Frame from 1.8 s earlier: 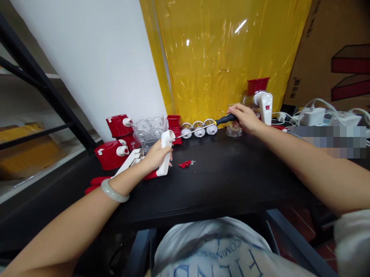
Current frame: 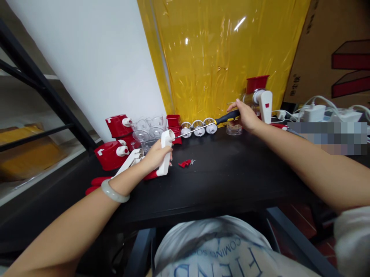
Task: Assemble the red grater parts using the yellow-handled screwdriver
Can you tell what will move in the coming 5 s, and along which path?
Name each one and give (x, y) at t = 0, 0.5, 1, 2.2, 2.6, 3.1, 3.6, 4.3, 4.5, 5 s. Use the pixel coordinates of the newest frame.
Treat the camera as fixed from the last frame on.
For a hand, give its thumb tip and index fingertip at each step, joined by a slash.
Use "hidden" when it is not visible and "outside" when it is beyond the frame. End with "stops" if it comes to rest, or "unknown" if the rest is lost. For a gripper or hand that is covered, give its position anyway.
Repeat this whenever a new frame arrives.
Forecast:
right hand: (232, 99)/(231, 111) (229, 108)/(232, 106) (227, 108)/(232, 106) (229, 107)/(232, 106) (227, 108)/(232, 107) (227, 103)/(231, 110) (230, 99)/(231, 112) (224, 108)/(231, 111) (225, 106)/(232, 111) (227, 104)/(234, 108)

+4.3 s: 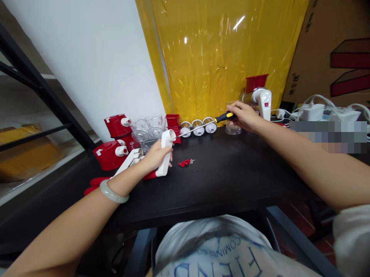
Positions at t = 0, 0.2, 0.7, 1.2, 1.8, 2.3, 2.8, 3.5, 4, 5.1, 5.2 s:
left hand: (173, 151)/(170, 145) (173, 151)/(171, 145) (173, 150)/(171, 145) (171, 151)/(170, 145) (171, 150)/(170, 144) (172, 150)/(170, 144) (171, 150)/(170, 144) (172, 150)/(171, 144) (172, 150)/(170, 144) (182, 154)/(175, 143) (182, 156)/(176, 144)
right hand: (223, 107)/(230, 110) (224, 105)/(231, 110) (226, 104)/(233, 107) (228, 105)/(233, 107) (229, 105)/(233, 105) (224, 104)/(230, 104) (228, 99)/(231, 108) (228, 107)/(232, 105) (225, 101)/(231, 109) stops

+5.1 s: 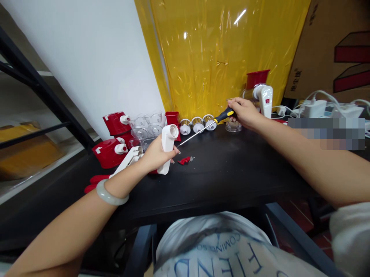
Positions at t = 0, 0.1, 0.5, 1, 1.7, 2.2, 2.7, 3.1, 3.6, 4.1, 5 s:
black and yellow screwdriver: (213, 122) (213, 122) (216, 126) (215, 127) (214, 109) (214, 116) (214, 116) (214, 116) (213, 117) (208, 118) (207, 120)
white crank handle with red grip: (166, 152) (166, 152) (168, 154) (168, 154) (166, 140) (165, 138) (165, 139) (162, 138) (163, 151) (162, 158) (160, 160)
left hand: (181, 152)/(174, 140) (182, 153)/(175, 141) (178, 158)/(179, 145) (178, 158)/(179, 144) (168, 136)/(166, 133) (176, 143)/(165, 132) (176, 142)/(166, 133) (174, 141)/(164, 132) (172, 141)/(164, 134) (166, 129)/(165, 140) (164, 128)/(165, 145)
right hand: (224, 100)/(230, 107) (224, 100)/(230, 107) (223, 104)/(229, 109) (223, 105)/(230, 109) (240, 85)/(240, 96) (237, 90)/(240, 98) (239, 90)/(241, 97) (241, 91)/(240, 98) (230, 93)/(234, 103) (224, 102)/(229, 108) (223, 103)/(225, 109)

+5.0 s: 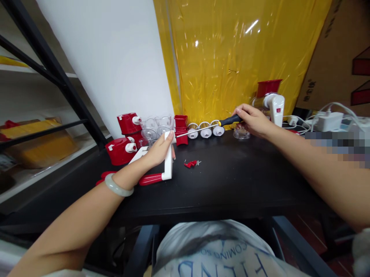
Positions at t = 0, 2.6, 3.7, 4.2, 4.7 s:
black and yellow screwdriver: (217, 125) (223, 125) (219, 128) (218, 133) (220, 139)
white crank handle with red grip: (168, 161) (169, 150) (164, 162) (167, 162) (168, 162)
left hand: (175, 130)/(174, 146) (175, 140)/(167, 130) (176, 133)/(172, 153) (180, 137)/(174, 149) (181, 139)/(173, 145)
right hand: (234, 110)/(235, 116) (244, 109)/(250, 118) (243, 117)/(242, 125) (230, 124)/(237, 134) (227, 133)/(236, 143)

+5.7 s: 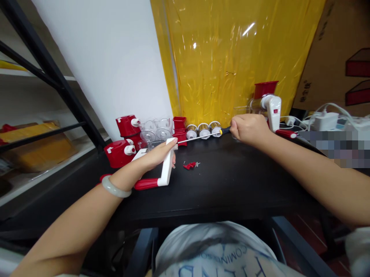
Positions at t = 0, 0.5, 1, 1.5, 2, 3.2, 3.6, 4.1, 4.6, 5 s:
black and yellow screwdriver: (217, 133) (218, 135) (219, 143) (217, 138) (218, 135) (218, 139) (219, 135) (218, 132) (219, 137) (217, 139)
left hand: (180, 138)/(176, 153) (181, 138)/(174, 147) (180, 142)/(171, 144) (178, 138)/(170, 146) (180, 138)/(176, 150) (179, 141)/(170, 146) (182, 139)/(175, 148) (180, 137)/(177, 154) (183, 141)/(174, 147) (180, 140)/(173, 146)
right hand: (230, 124)/(232, 129) (225, 126)/(233, 133) (221, 132)/(234, 149) (224, 128)/(231, 143) (229, 124)/(233, 131) (223, 127)/(230, 142) (228, 122)/(233, 134) (231, 120)/(234, 127) (224, 126)/(228, 136) (223, 129)/(233, 144)

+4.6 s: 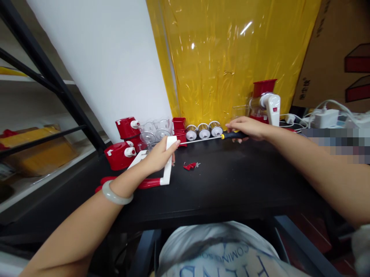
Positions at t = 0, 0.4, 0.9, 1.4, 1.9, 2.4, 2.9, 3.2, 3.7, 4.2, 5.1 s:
white crank handle with red grip: (168, 165) (166, 165) (165, 165) (167, 164) (165, 163) (165, 164) (168, 166) (165, 161) (166, 163) (166, 164) (166, 157)
left hand: (182, 142)/(174, 148) (180, 141)/(173, 148) (177, 137)/(173, 155) (180, 141)/(172, 148) (176, 141)/(168, 147) (175, 136)/(172, 148) (181, 139)/(176, 152) (176, 139)/(169, 143) (177, 137)/(170, 146) (176, 135)/(173, 150) (173, 139)/(168, 138)
right hand: (224, 126)/(227, 135) (222, 128)/(233, 143) (227, 123)/(232, 131) (222, 129)/(228, 134) (222, 130)/(229, 144) (228, 122)/(231, 131) (225, 123)/(231, 132) (219, 133)/(227, 147) (225, 123)/(231, 137) (227, 121)/(232, 130) (230, 116)/(228, 123)

